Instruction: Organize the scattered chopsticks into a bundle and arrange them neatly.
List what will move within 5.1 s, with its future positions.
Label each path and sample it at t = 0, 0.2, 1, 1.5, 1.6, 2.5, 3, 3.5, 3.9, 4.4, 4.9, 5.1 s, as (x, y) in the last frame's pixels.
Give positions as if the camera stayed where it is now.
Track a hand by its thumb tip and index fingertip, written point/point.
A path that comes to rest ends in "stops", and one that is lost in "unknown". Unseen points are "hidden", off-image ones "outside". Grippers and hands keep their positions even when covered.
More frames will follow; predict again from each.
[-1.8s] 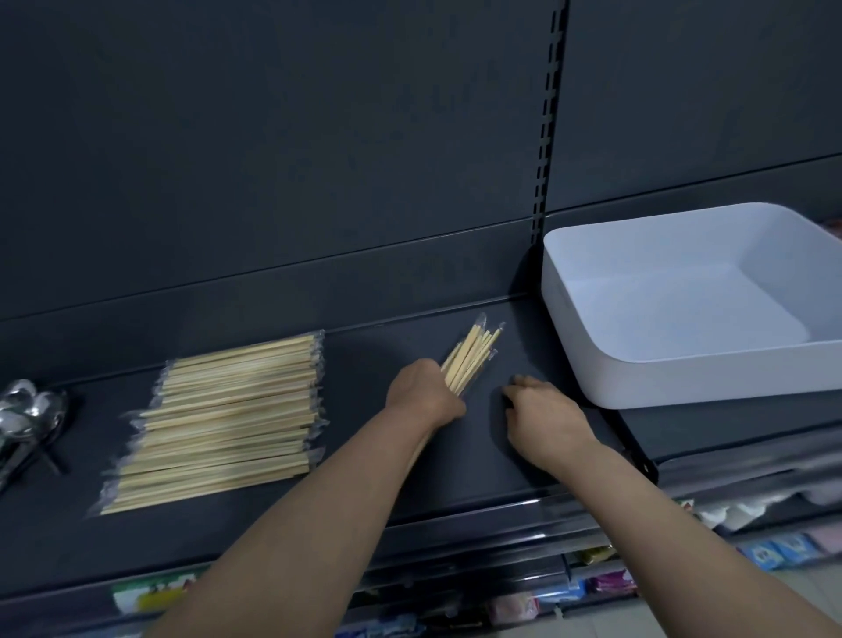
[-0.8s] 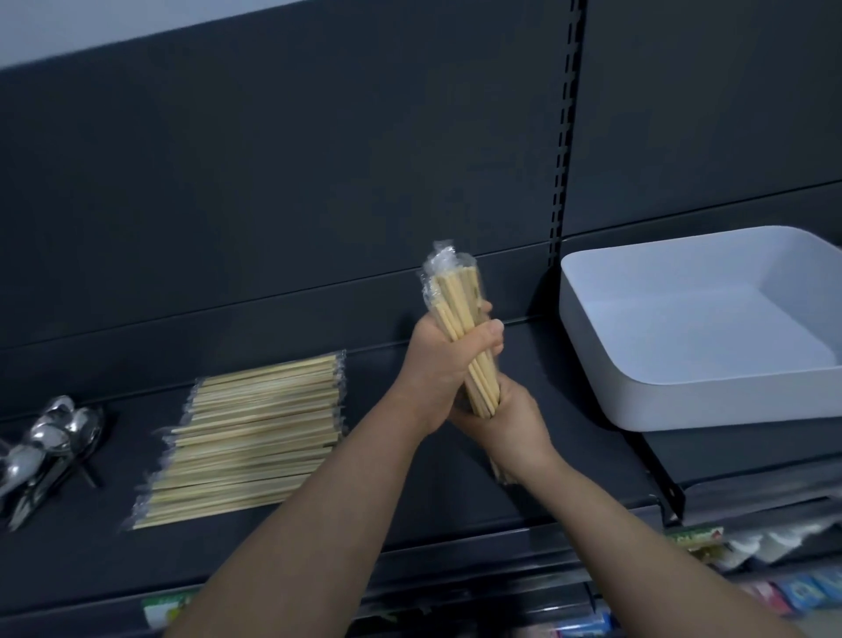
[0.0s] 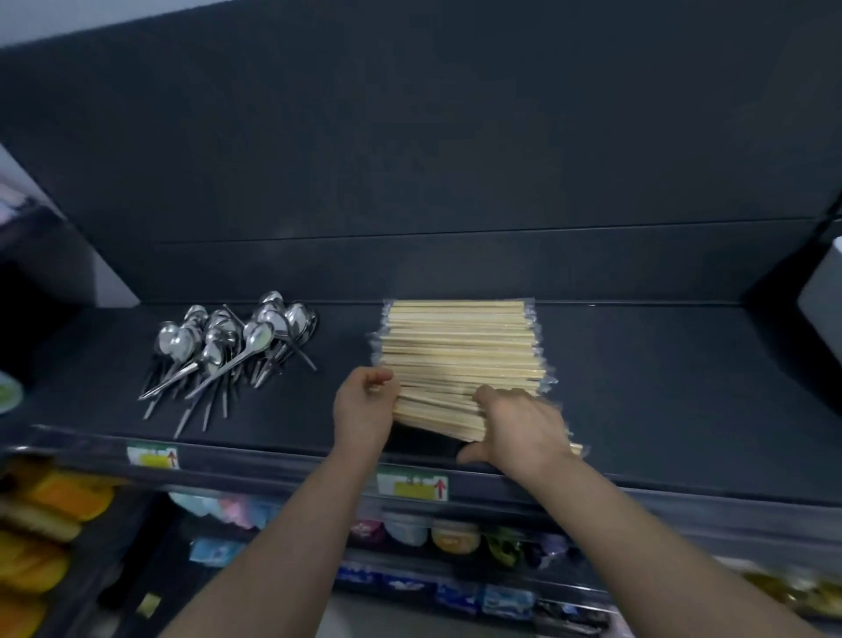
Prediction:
bundle of wrapped wooden chopsticks: (467, 420) (443, 420) (446, 423) hidden hidden hidden hidden hidden hidden hidden hidden hidden
left hand: (393, 381)/(393, 376) (375, 398)/(381, 393) (388, 393)/(384, 355) (435, 375)/(420, 338) (432, 370)/(419, 335) (443, 445)/(436, 360) (436, 448)/(437, 372) (426, 435)/(431, 384) (425, 416)/(416, 365) (438, 384)/(426, 340) (416, 333)/(389, 306) (422, 336)/(399, 314)
right hand: (454, 449)/(478, 399) (444, 446)/(476, 375) (477, 408)/(499, 389) (457, 383)/(485, 346) (457, 371)/(486, 335) (454, 434)/(488, 370) (473, 426)/(489, 385) (463, 431)/(486, 382) (459, 417)/(489, 371) (463, 365)/(491, 331) (468, 346)/(488, 313) (462, 355)/(483, 322)

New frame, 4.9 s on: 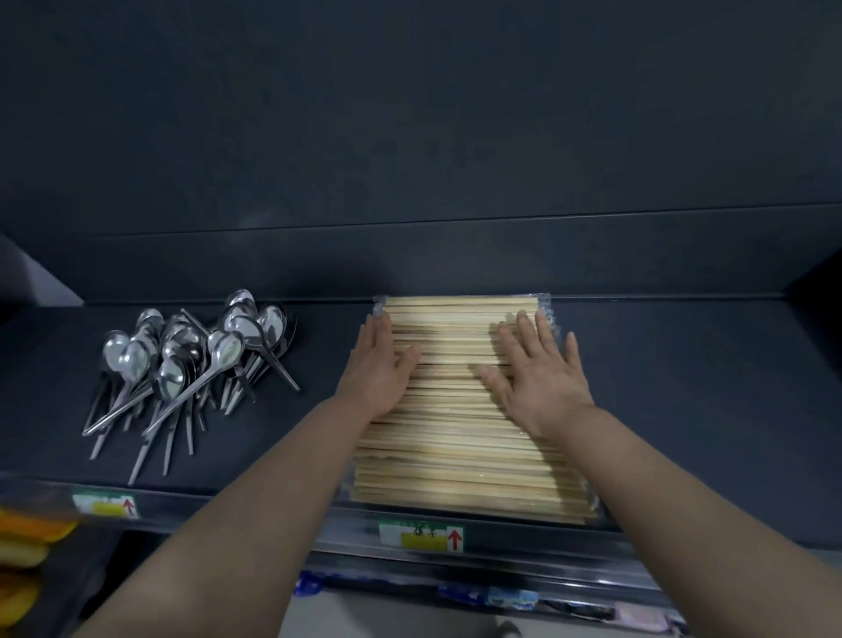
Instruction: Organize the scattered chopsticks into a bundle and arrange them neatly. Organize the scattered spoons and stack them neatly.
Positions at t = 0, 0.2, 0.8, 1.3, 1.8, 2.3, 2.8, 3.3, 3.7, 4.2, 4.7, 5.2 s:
pile of steel spoons: (192, 368) (192, 368) (192, 368) (192, 368) (189, 365) (225, 362) (260, 357) (254, 351) stops
small nested stack of steel spoons: hidden hidden hidden hidden hidden hidden hidden hidden (171, 357) (153, 372) (177, 365) (207, 366)
left hand: (417, 344)/(383, 309) (424, 346)/(394, 317) (416, 320)/(390, 295) (272, 339)/(271, 308) (123, 370)/(93, 349) (180, 378)/(174, 352) (224, 380)/(221, 355) (193, 372)/(191, 370) (179, 359)/(174, 358) (165, 339)/(159, 345) (201, 332)/(195, 335) (233, 324)/(223, 340)
right hand: (482, 362)/(502, 318) (474, 372)/(495, 328) (464, 354)/(491, 316) (317, 357)/(320, 321) (170, 367)/(226, 318) (204, 385)/(239, 333) (248, 380)/(281, 334) (234, 368)/(238, 357) (193, 371)/(209, 366) (197, 393)/(196, 383) (199, 380)/(194, 391) (233, 386)/(219, 383)

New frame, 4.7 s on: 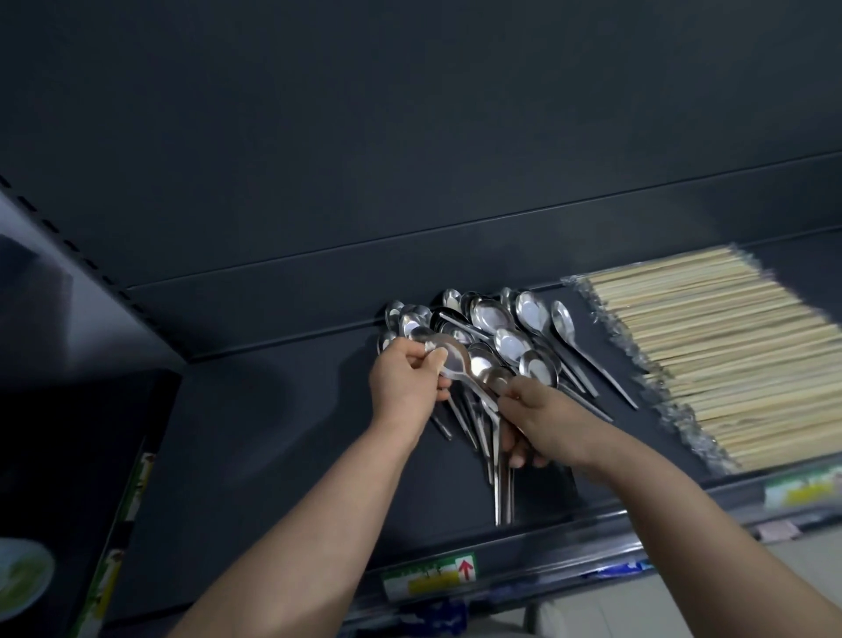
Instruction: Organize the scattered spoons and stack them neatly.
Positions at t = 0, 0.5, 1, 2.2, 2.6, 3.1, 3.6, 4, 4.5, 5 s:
small nested stack of steel spoons: (476, 384) (520, 375) (554, 361) (319, 399) (311, 401) (305, 389) (320, 389) (297, 388) stops
small nested stack of steel spoons: hidden hidden hidden hidden hidden hidden hidden (534, 375) (557, 381) (546, 338)
left hand: (436, 349)/(432, 353) (485, 330)/(481, 349) (501, 363)/(490, 371) (277, 405)/(262, 394) (265, 400)/(252, 404) (259, 388)/(247, 388) (290, 373)/(286, 357) (450, 377)/(451, 373) (473, 365)/(472, 361) (463, 340)/(460, 352)
right hand: (495, 396)/(493, 410) (544, 393)/(536, 392) (575, 377)/(568, 379) (316, 408)/(338, 399) (299, 408)/(304, 381) (320, 385)/(313, 365) (356, 404)/(345, 380) (531, 404)/(519, 394) (571, 401)/(585, 407) (567, 362)/(557, 358)

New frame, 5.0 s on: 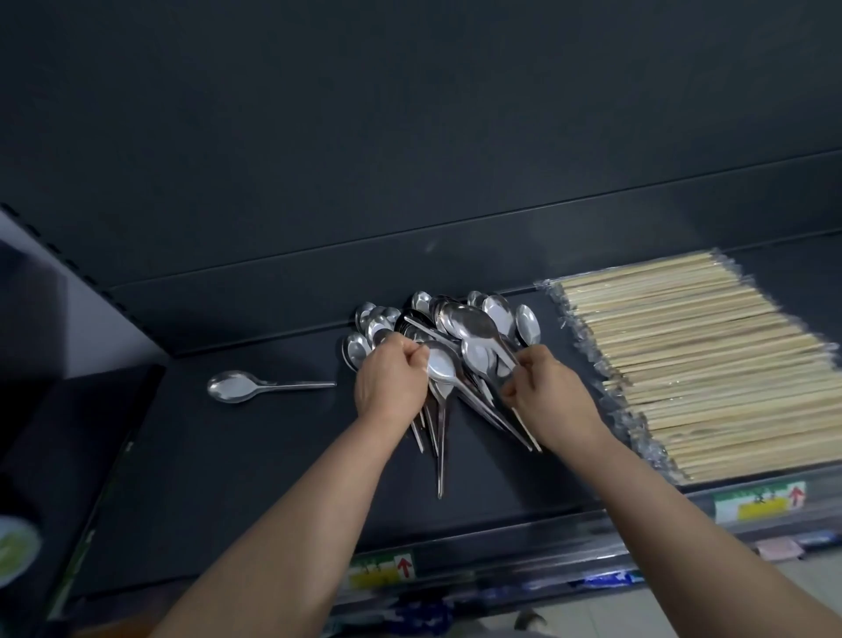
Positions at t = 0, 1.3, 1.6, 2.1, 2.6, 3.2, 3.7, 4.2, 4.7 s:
small nested stack of steel spoons: (497, 342) (476, 377) (440, 373) (381, 394) (285, 408) (265, 392) stops
left hand: (421, 342)/(418, 354) (407, 354)/(411, 358) (384, 345)/(387, 352) (348, 368)/(342, 355) (245, 401)/(240, 403) (219, 384)/(214, 381) (292, 386)/(293, 379) (387, 389)/(378, 394) (412, 382)/(390, 410)
right hand: (519, 366)/(512, 362) (494, 376)/(487, 375) (472, 388)/(463, 385) (376, 405)/(384, 414) (309, 418)/(295, 410) (296, 385)/(275, 369) (353, 399)/(336, 384) (459, 397)/(463, 376) (471, 395)/(475, 397)

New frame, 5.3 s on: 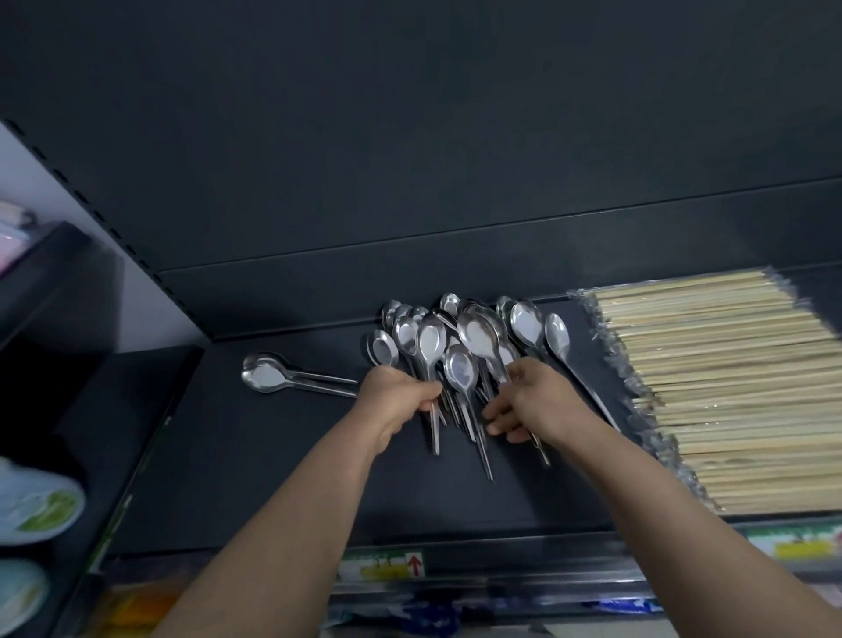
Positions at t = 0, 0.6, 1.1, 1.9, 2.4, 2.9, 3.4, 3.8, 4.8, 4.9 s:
small nested stack of steel spoons: (500, 368) (499, 358) (499, 372) (335, 387) (294, 388) (301, 390) (289, 385) stops
small nested stack of steel spoons: hidden hidden hidden hidden hidden hidden (399, 377) (400, 386) (361, 377) (331, 393)
left hand: (441, 385)/(432, 397) (456, 366)/(443, 386) (461, 345)/(462, 363) (271, 382)/(282, 380) (239, 384)/(229, 380) (272, 372)/(263, 365) (369, 340)/(355, 336) (358, 351)/(364, 365) (317, 369)/(319, 357) (281, 387)/(285, 378)
right hand: (503, 388)/(499, 373) (515, 361)/(510, 375) (514, 364)/(512, 380) (348, 398)/(349, 389) (328, 389)/(303, 370) (360, 418)/(337, 387) (464, 409)/(444, 379) (455, 387)/(440, 366) (385, 384)/(369, 374) (349, 404)/(340, 400)

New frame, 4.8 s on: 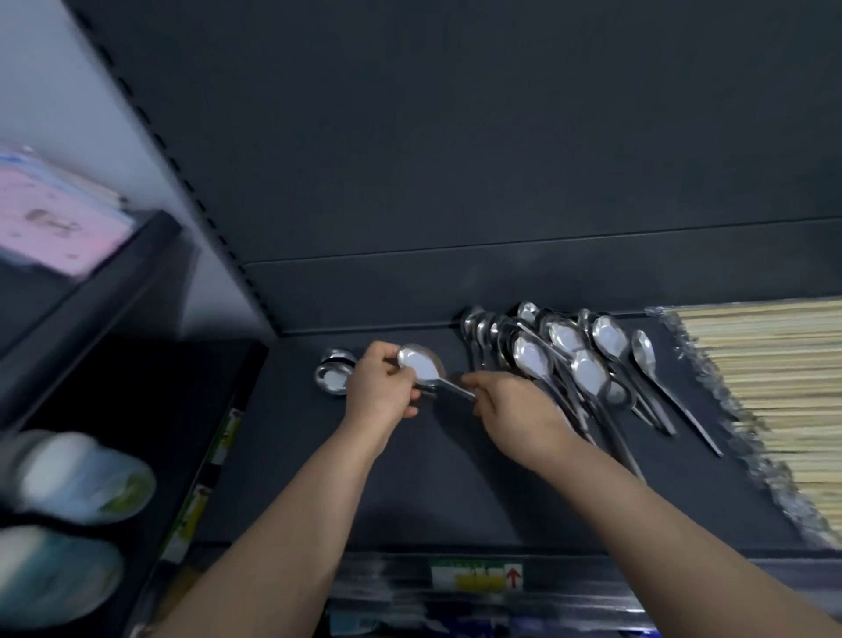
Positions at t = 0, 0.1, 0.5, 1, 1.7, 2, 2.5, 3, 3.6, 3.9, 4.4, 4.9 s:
small nested stack of steel spoons: (445, 380) (413, 395) (361, 394) (364, 389) stops
small nested stack of steel spoons: hidden hidden hidden hidden (606, 402) (600, 404) (554, 391) (555, 395) (599, 374) (614, 381) (533, 389) (377, 394)
left hand: (402, 370)/(407, 358) (366, 385)/(372, 377) (313, 386)/(308, 387) (325, 374)/(309, 368) (524, 383)/(519, 376) (579, 356)/(566, 354) (526, 338)/(510, 327) (527, 346)/(522, 351) (558, 318)/(545, 329) (512, 372)/(507, 376) (488, 347)/(491, 343) (329, 385)/(329, 383)
right hand: (477, 389)/(456, 378) (439, 407)/(424, 403) (399, 393)/(384, 382) (423, 416)/(407, 399) (615, 434)/(604, 419) (619, 412)/(628, 399) (572, 402)/(579, 379) (574, 401)/(575, 382) (604, 377)/(609, 401) (620, 374)/(621, 404) (531, 363)/(518, 397) (412, 398)/(401, 395)

